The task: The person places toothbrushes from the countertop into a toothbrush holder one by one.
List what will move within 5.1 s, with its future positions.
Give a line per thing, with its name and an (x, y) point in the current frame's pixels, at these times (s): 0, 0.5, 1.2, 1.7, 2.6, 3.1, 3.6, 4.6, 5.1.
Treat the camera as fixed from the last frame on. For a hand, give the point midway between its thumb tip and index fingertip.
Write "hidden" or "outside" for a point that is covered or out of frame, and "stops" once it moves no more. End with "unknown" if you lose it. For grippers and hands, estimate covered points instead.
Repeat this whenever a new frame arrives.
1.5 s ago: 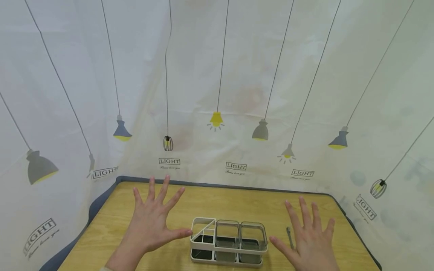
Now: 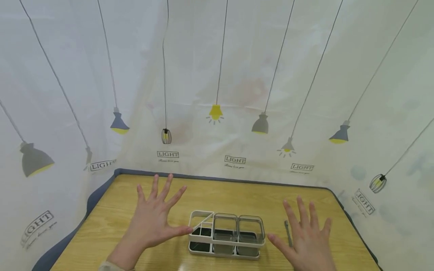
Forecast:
gray toothbrush: (290, 242) (290, 242) (290, 242) (290, 242) (290, 242) (293, 248) (294, 249) (299, 251) (300, 241)
left hand: (192, 203) (194, 205) (198, 213) (201, 214) (204, 217) stops
right hand: (274, 212) (276, 211) (285, 210) (287, 217) (287, 227) (287, 227) (288, 228) (290, 218) (293, 210)

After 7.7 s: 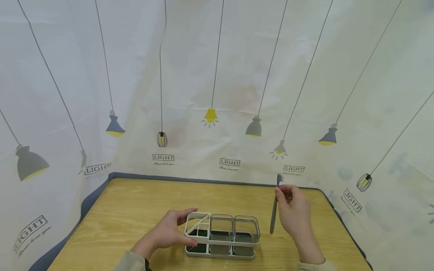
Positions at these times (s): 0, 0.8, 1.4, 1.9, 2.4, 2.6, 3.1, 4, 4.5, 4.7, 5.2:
gray toothbrush: (275, 204) (250, 197) (237, 197) (222, 197) (205, 208) (202, 213) (201, 217) (200, 224) stops
right hand: (275, 186) (250, 181) (237, 181) (222, 182) (205, 192) (201, 197) (200, 201) (200, 211) (229, 203) (260, 205) (291, 216)

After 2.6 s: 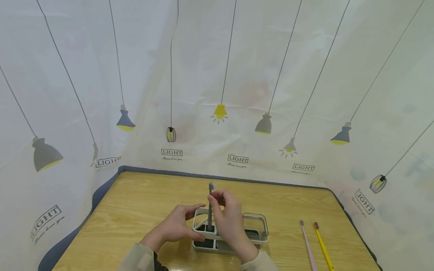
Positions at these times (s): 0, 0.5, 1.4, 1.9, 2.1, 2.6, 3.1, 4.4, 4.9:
gray toothbrush: (210, 209) (209, 214) (208, 220) stops
pink toothbrush: (309, 246) (309, 246) (309, 246) (309, 246) (309, 246) (309, 246) (311, 246) hidden (314, 228)
right hand: (210, 193) (208, 197) (208, 208) (238, 200) (268, 203) (300, 216) (303, 226) unknown

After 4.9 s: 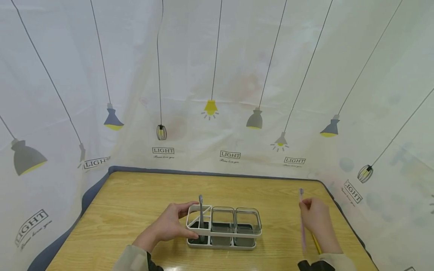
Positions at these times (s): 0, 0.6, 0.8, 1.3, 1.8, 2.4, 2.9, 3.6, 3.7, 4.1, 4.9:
pink toothbrush: (302, 221) (301, 210) (301, 209) (301, 204) (296, 199) (288, 193) (268, 191) (243, 191) (241, 191) (233, 191) (213, 195)
right hand: (298, 199) (298, 192) (298, 192) (298, 188) (295, 183) (287, 178) (268, 178) (243, 179) (241, 180) (232, 180) (214, 184)

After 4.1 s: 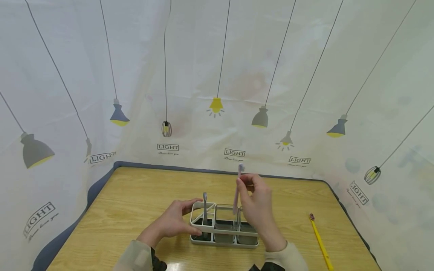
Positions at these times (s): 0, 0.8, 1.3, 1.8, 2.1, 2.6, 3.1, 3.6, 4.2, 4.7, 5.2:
pink toothbrush: (237, 190) (218, 193) (214, 206) (212, 215) stops
right hand: (237, 178) (219, 182) (214, 195) (213, 204) (213, 204) (221, 203) (250, 192) (278, 185) (304, 187) (311, 202) (313, 218)

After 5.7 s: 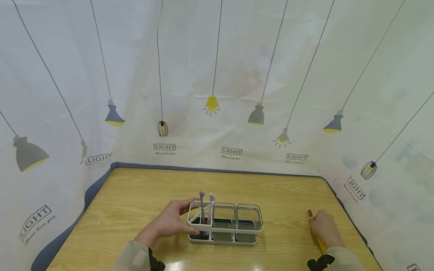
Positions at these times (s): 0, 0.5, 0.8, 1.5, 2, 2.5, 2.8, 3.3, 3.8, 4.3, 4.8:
yellow toothbrush: (319, 239) (320, 238) (319, 233) (314, 217) (311, 202) (304, 193) (296, 189) (275, 185) (245, 185) (219, 191) (208, 199)
right hand: (308, 218) (311, 216) (309, 214) (307, 193) (307, 180) (302, 172) (295, 169) (274, 166) (246, 166) (223, 174) (211, 182)

